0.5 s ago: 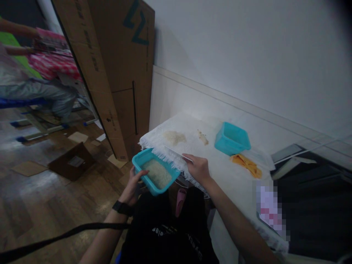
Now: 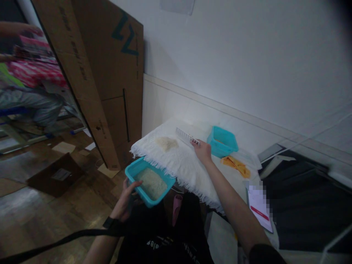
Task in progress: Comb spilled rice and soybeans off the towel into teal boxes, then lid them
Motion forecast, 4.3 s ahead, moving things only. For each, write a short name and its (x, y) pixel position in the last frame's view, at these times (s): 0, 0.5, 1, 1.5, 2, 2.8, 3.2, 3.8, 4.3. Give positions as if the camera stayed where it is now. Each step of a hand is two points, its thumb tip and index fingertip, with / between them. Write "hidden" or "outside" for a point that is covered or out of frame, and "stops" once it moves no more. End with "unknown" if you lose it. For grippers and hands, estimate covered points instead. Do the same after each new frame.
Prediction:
white slotted plastic comb: (186, 139) (182, 146) (180, 151) (192, 147) (191, 154) (182, 165) (190, 151) (180, 162) (188, 152)
right hand: (191, 141)/(192, 141) (188, 150)/(187, 148) (186, 159)/(184, 157) (197, 149)/(202, 144) (197, 155)/(202, 152) (187, 165)/(192, 158) (196, 151)/(202, 147) (186, 162)/(191, 155) (192, 152)/(197, 148)

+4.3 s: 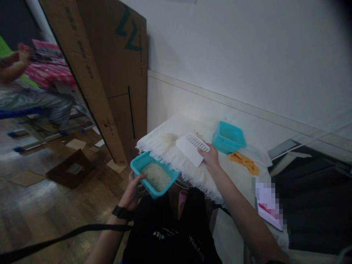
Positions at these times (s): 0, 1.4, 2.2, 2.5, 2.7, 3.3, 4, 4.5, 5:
white slotted plastic comb: (192, 148) (187, 149) (178, 139) (174, 142) (171, 148) (168, 149) (171, 149) (182, 140) (183, 139)
pile of white rice: (169, 138) (169, 138) (165, 143) (164, 145) (166, 139) stops
right hand: (196, 148)/(202, 143) (189, 148)/(195, 143) (183, 139)/(186, 131) (182, 146)/(182, 139) (181, 148)/(179, 143) (179, 150)/(177, 149) (182, 150)/(180, 149) (190, 144)/(189, 141) (191, 142)/(189, 139)

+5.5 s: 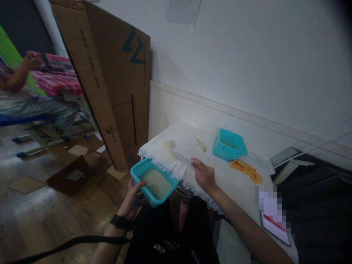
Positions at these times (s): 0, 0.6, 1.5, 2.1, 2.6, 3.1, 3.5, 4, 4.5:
white slotted plastic comb: (182, 160) (178, 163) (170, 172) (171, 155) (171, 166) (170, 157) (165, 167) (181, 136) (180, 145)
right hand: (194, 164)/(189, 160) (191, 169)/(186, 166) (193, 183)/(184, 179) (183, 159)/(178, 157) (186, 169)/(181, 168) (182, 160)/(178, 158) (178, 178)/(173, 174) (188, 139)/(187, 135) (189, 149)/(186, 145)

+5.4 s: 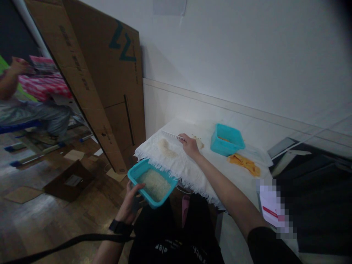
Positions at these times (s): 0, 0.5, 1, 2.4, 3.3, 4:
white slotted plastic comb: (172, 139) (177, 156) (179, 159) (162, 171) (170, 135) (176, 150)
right hand: (180, 140)/(177, 138) (188, 160)/(182, 158) (194, 169)/(185, 163) (186, 183)/(172, 176) (177, 136)/(175, 134) (184, 150)/(181, 150)

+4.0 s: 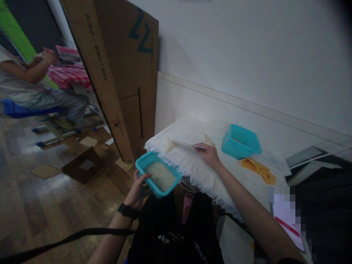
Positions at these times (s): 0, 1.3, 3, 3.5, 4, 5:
teal plastic box with rice: (159, 175) (161, 176) (161, 181) (160, 181) (164, 179) (165, 179)
white slotted plastic comb: (186, 147) (183, 128) (166, 126) (168, 128) (171, 141) (180, 138)
left hand: (151, 173)/(145, 168) (154, 174)/(147, 168) (152, 177)/(141, 173) (151, 177)/(140, 174) (155, 176)/(145, 171) (156, 177)/(146, 170)
right hand: (195, 147)/(191, 147) (189, 122)/(191, 119) (169, 116)/(169, 115) (174, 124)/(175, 121) (183, 137)/(173, 137) (191, 139)/(185, 135)

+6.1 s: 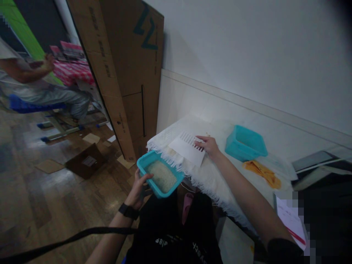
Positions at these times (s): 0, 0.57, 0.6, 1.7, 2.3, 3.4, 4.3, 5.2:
white slotted plastic comb: (188, 147) (183, 155) (184, 154) (192, 147) (185, 154) (178, 153) (190, 144) (195, 152)
right hand: (192, 142)/(194, 138) (188, 147)/(188, 142) (188, 147)/(188, 141) (195, 143)/(196, 138) (190, 148)/(191, 143) (183, 146)/(182, 141) (194, 139)/(196, 136) (202, 147)/(201, 143)

